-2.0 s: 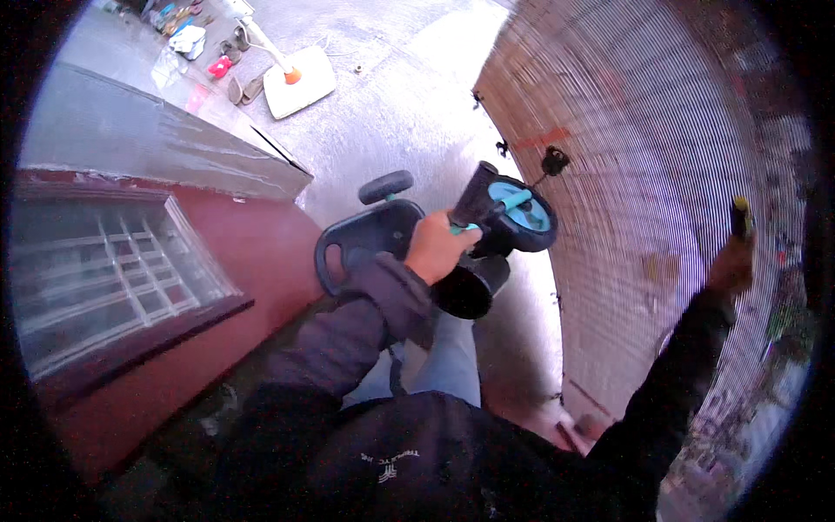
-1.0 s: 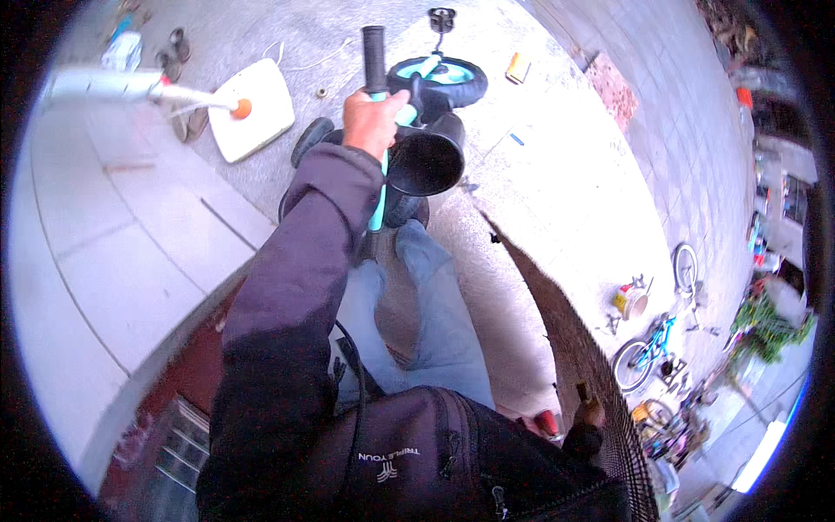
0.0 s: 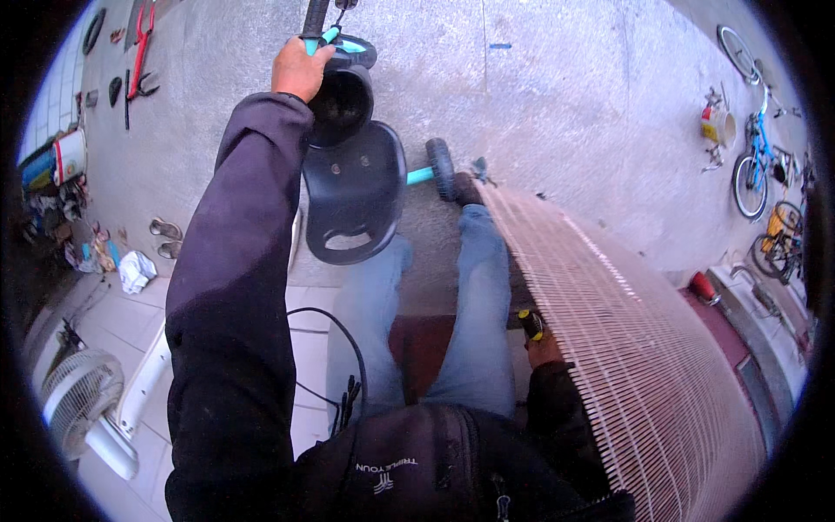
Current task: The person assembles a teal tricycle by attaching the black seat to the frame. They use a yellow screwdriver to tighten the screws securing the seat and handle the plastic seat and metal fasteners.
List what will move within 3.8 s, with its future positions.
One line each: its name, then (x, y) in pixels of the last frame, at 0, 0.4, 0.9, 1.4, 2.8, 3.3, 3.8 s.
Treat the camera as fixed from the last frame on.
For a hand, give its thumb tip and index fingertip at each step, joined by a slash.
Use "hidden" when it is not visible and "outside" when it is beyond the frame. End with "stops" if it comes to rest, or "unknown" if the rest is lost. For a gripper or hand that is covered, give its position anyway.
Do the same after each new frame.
teal tricycle with black seat: (355, 141) (352, 153) (356, 137) (359, 107) (408, 96) (426, 88) (422, 92)
yellow and black screwdriver: (534, 328) (494, 324) (516, 287) (507, 242) (502, 232) (526, 188) (511, 142)
flat metal multi-hole wrench: hidden hidden hidden (488, 208) hidden hidden (484, 154)
bamboo door curtain: (626, 346) (602, 353) (607, 341) (610, 346) (572, 283) stops
left hand: (329, 49)/(313, 51) (315, 70)/(306, 58) (327, 80)/(336, 63) (323, 175)/(328, 175) (320, 103)/(315, 108) (342, 104)/(342, 110) (327, 98)/(322, 101)
right hand: (530, 336)/(534, 337) (490, 327)/(496, 325) (505, 289)/(505, 291) (509, 255)/(514, 250) (498, 240)/(498, 228) (510, 184)/(519, 184) (496, 128)/(489, 130)

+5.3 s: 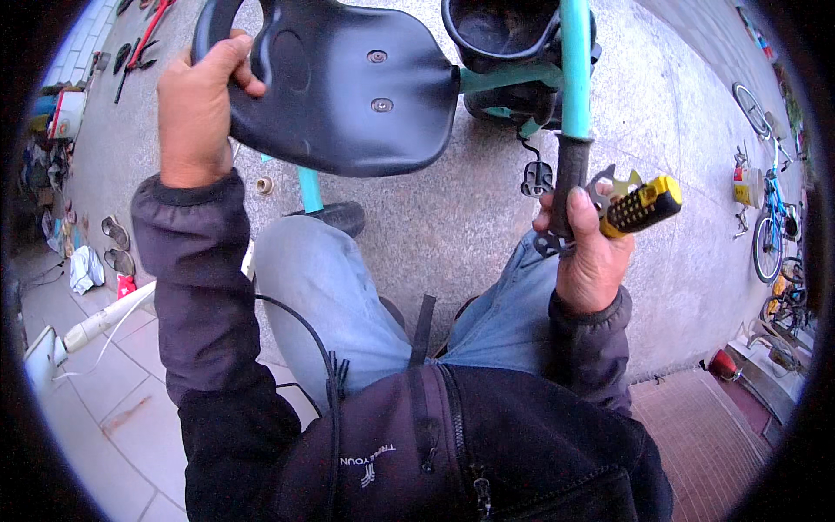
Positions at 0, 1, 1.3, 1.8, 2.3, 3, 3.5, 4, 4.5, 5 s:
teal tricycle with black seat: (437, 84) (432, 110) stops
yellow and black screwdriver: (618, 219) (588, 265) (595, 266) (560, 217) (507, 215) (495, 180) (516, 184) (512, 173) (508, 175) (590, 163)
flat metal multi-hole wrench: (574, 222) (571, 238) (574, 244) (503, 226) (481, 236) (469, 204) (491, 215) (467, 195) (455, 194) hidden
left hand: (241, 40)/(247, 38) (218, 87)/(229, 87) (211, 94)/(217, 86) (295, 243)/(258, 213) (412, 269)/(409, 247) (426, 265)/(429, 251) (425, 220)/(423, 217) (426, 186)/(439, 191) (443, 197)/(450, 199) (359, 161)/(366, 142)
right hand: (580, 194)/(591, 184) (531, 247)/(538, 233) (564, 240)/(546, 246) (532, 203)/(519, 199) (474, 212)/(480, 205) (460, 191)/(462, 185) (490, 186)/(499, 178) (481, 177)/(487, 181) (481, 181)/(483, 179) (592, 140)/(597, 137)

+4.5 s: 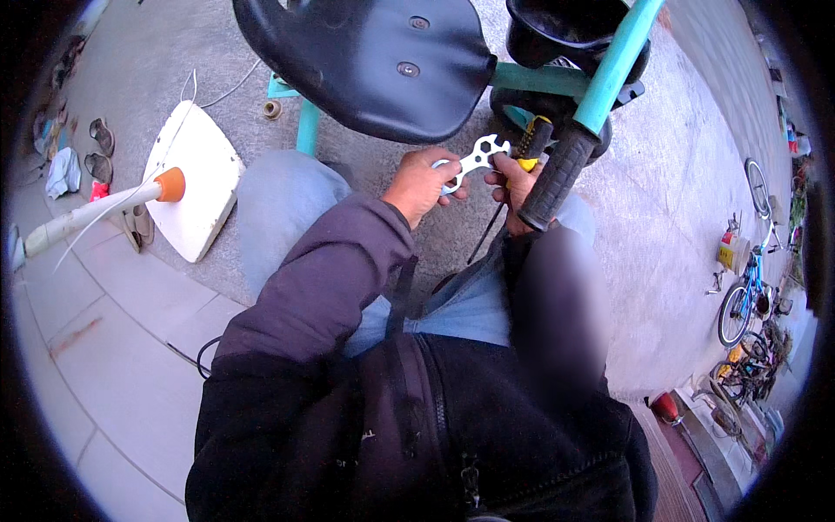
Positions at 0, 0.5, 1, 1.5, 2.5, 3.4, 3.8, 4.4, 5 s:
teal tricycle with black seat: (472, 70) (472, 70) (472, 70) (472, 70) (472, 70) (472, 70) (417, 84) (461, 29) (522, 21)
yellow and black screwdriver: (526, 159) (616, 169) (762, 178) (753, 101) (533, 7) hidden outside (419, 1) (716, 94)
flat metal multi-hole wrench: (470, 162) hidden hidden hidden hidden hidden hidden (381, 91) (366, 91)
left hand: (458, 162)/(463, 166) (379, 104)/(391, 88) (411, 101)/(423, 78) (441, 101)/(422, 69) (427, 90)/(422, 65) (416, 92)/(410, 69) (432, 103)/(415, 83) (408, 92)/(411, 96) (392, 95)/(397, 102)
right hand: (499, 157)/(500, 157) (626, 149)/(628, 148) (788, 179)/(777, 147) (782, 114)/(762, 72) outside outside (219, 32)/outside outside (754, 57)/(741, 40)

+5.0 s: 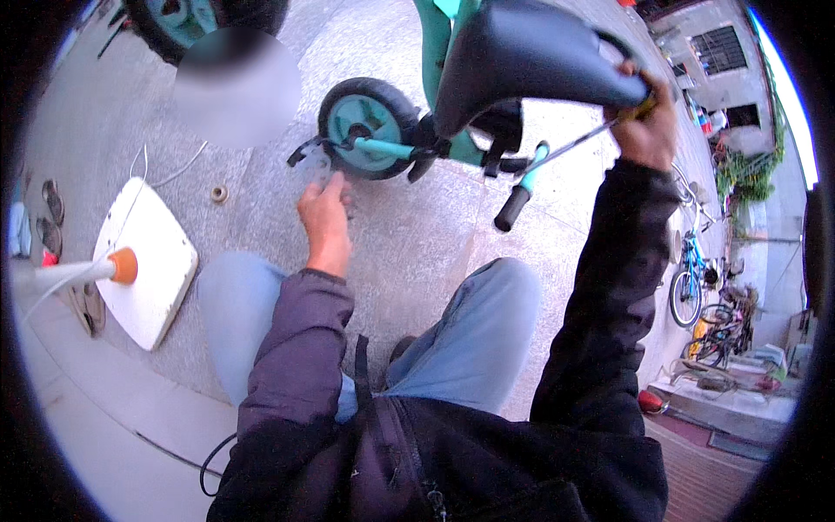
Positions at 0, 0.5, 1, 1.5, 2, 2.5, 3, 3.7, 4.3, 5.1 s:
teal tricycle with black seat: (444, 91) (469, 147) (446, 175) (425, 198) (415, 208) (419, 205) (418, 202) (421, 198) stops
yellow and black screwdriver: (618, 116) (590, 226) (559, 257) (521, 282) (515, 289) stops
flat metal multi-hole wrench: (314, 170) (381, 163) (435, 184) (443, 188) (457, 192) (461, 192) (469, 187) (461, 186) (459, 191) (465, 193)
left hand: (339, 173)/(342, 179) (398, 178)/(396, 188) (430, 197)/(420, 187) (439, 192)/(433, 191) (447, 198)/(444, 197) (453, 196)/(451, 186) (461, 190)/(458, 188) (455, 187)/(455, 185) (449, 192)/(451, 185) (457, 195)/(453, 189)
right hand: (649, 72)/(637, 62) (610, 195)/(606, 193) (568, 232)/(565, 229) (529, 261)/(526, 260) (526, 268)/(522, 266) stops

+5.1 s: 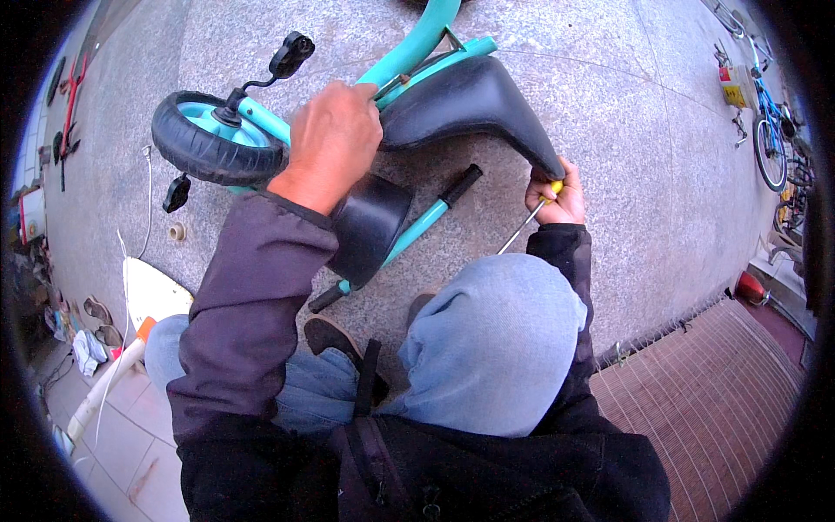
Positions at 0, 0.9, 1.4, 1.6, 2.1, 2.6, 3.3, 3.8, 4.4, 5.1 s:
teal tricycle with black seat: (378, 117) (392, 118) (400, 127) (394, 131) (394, 140) (395, 136) (400, 138) (410, 149) (415, 152) (429, 163)
yellow and black screwdriver: (553, 189) (553, 191) (552, 208) (554, 210) (553, 214) (553, 213) (563, 218) (625, 155) (496, 29) (505, 49)
flat metal multi-hole wrench: (388, 89) (403, 85) (412, 105) (403, 126) (418, 140) (413, 137) (416, 142) (451, 162) (456, 162) (461, 176)
left hand: (370, 101)/(369, 92) (372, 110)/(377, 100) (385, 152)/(396, 113) (389, 161)/(399, 112) (392, 165)/(410, 118) (423, 164)/(414, 100) (421, 167)/(420, 103) (428, 187)/(443, 129) (436, 185)/(444, 125) (480, 213)/(456, 138)
right hand: (561, 157)/(553, 154) (560, 158)/(555, 161) (563, 177)/(554, 173) (565, 179)/(555, 174) (567, 179)/(559, 177) (567, 180)/(557, 175) (576, 181)/(560, 182) (595, 137)/(598, 144) (466, 55)/(491, 57) (478, 70)/(507, 74)

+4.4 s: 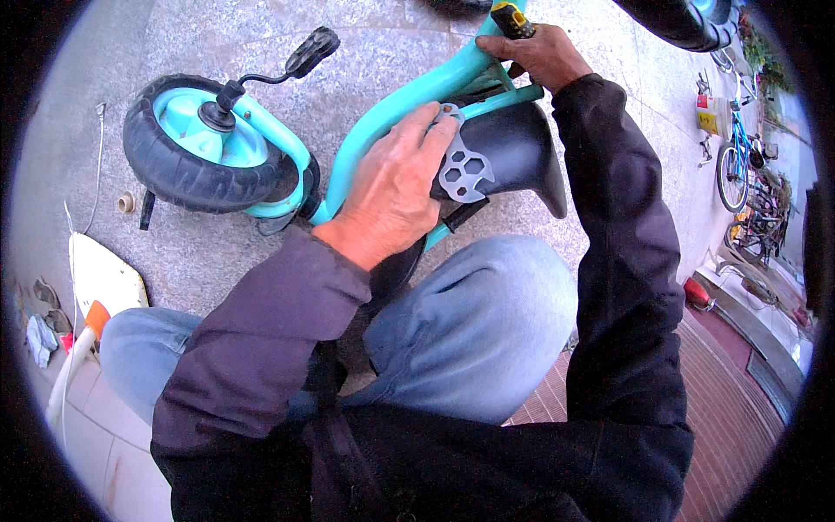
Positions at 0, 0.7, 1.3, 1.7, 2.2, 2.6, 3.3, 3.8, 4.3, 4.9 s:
teal tricycle with black seat: (411, 137) (420, 150) (427, 162) stops
yellow and black screwdriver: (514, 26) (518, 47) (531, 64) (578, 66) (626, 62) (532, 96) (543, 78) (521, 129) (535, 75) (592, 138)
flat metal multi-hole wrench: (459, 157) (465, 173) (470, 188) stops
left hand: (432, 176)/(455, 117) (479, 212)/(465, 133) (475, 218)/(474, 150) (458, 214)/(469, 148) (459, 208)/(477, 142) (455, 207)/(468, 143) (452, 212)/(467, 149) (443, 205)/(463, 158) (439, 205)/(461, 159) (443, 224)/(468, 164)
right hand: (480, 46)/(498, 51) (488, 64)/(510, 71) (504, 79)/(512, 76) (547, 67)/(554, 61) (614, 71)/(619, 70) (549, 111)/(537, 78) (559, 105)/(543, 71) (555, 132)/(540, 111) (558, 118)/(538, 90) (586, 153)/(592, 128)

